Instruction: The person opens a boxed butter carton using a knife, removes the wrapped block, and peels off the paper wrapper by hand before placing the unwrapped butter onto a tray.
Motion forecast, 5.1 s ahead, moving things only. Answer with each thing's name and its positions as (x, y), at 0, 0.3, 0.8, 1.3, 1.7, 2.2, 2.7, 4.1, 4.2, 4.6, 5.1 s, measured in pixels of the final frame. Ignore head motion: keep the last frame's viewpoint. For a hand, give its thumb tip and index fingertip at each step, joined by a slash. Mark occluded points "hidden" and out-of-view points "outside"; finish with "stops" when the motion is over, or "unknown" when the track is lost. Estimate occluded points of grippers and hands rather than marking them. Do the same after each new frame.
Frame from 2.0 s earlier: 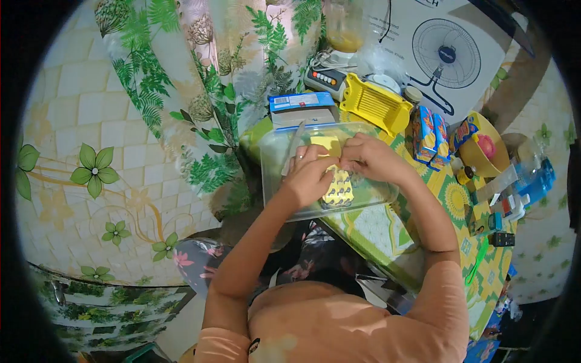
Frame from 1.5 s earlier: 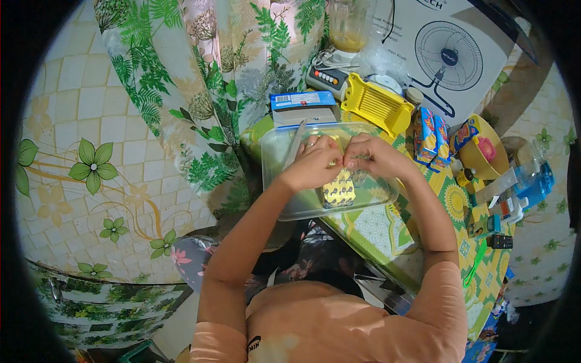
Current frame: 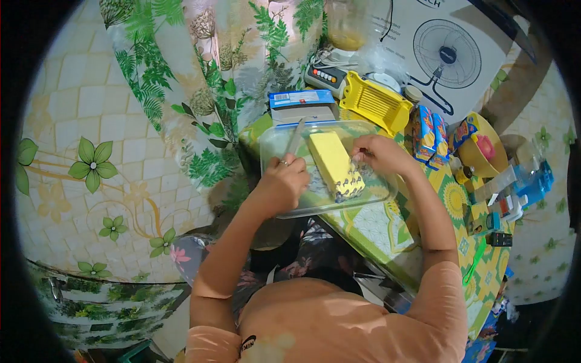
yellow butter block: (336, 166) (336, 166) (332, 167) (339, 153) (344, 153) (345, 155) (379, 139) (340, 152) (335, 153) (336, 161) (332, 167)
clear printed butter wrapper: (338, 184) (330, 185) (322, 189) (315, 179) (305, 164) (312, 172) (307, 159) (229, 147) (226, 147) (224, 150) (227, 152)
left hand: (302, 189)/(302, 186) (299, 187)/(298, 185) (305, 187)/(304, 187) (297, 201)/(297, 199) (285, 199)/(282, 195) (317, 152)/(310, 149) (299, 144)/(293, 148) (199, 151)/(204, 160) (195, 152)/(200, 162) stops
right hand: (359, 159)/(359, 154) (355, 162)/(353, 133) (311, 165)/(320, 115) (334, 146)/(362, 87) (344, 169)/(355, 100) (343, 174)/(344, 119) (389, 159)/(409, 91) (328, 155)/(312, 116) (322, 160)/(307, 123) (327, 172)/(299, 145) (315, 179)/(300, 133)

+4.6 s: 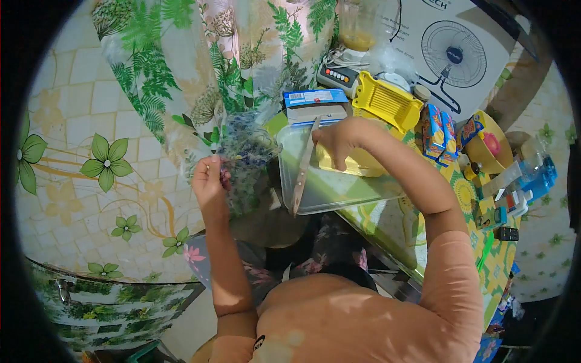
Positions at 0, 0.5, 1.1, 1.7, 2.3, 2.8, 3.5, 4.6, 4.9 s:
clear printed butter wrapper: (245, 148) (248, 150) (312, 108) (324, 81) (305, 90) (300, 92) (308, 90) hidden hidden
blue butter carton: (317, 104) (317, 104) (317, 104) (315, 101) (308, 104) (305, 106) (318, 105) (316, 102) (324, 103)
left hand: (215, 156)/(219, 163) (216, 153)/(221, 161) (314, 135)/(314, 123) (301, 106)/(297, 95) (291, 89)/(287, 93) (318, 161)/(303, 139) (300, 111)/(298, 90) (300, 190)/(281, 158) (295, 196)/(286, 165)
right hand: (345, 169)/(315, 143) (334, 176)/(317, 132) (323, 125)/(310, 96) (342, 96)/(329, 75) (318, 94)/(308, 82) (310, 98)/(314, 101) (312, 99)/(317, 97) (320, 124)/(319, 87) (359, 184)/(341, 138)

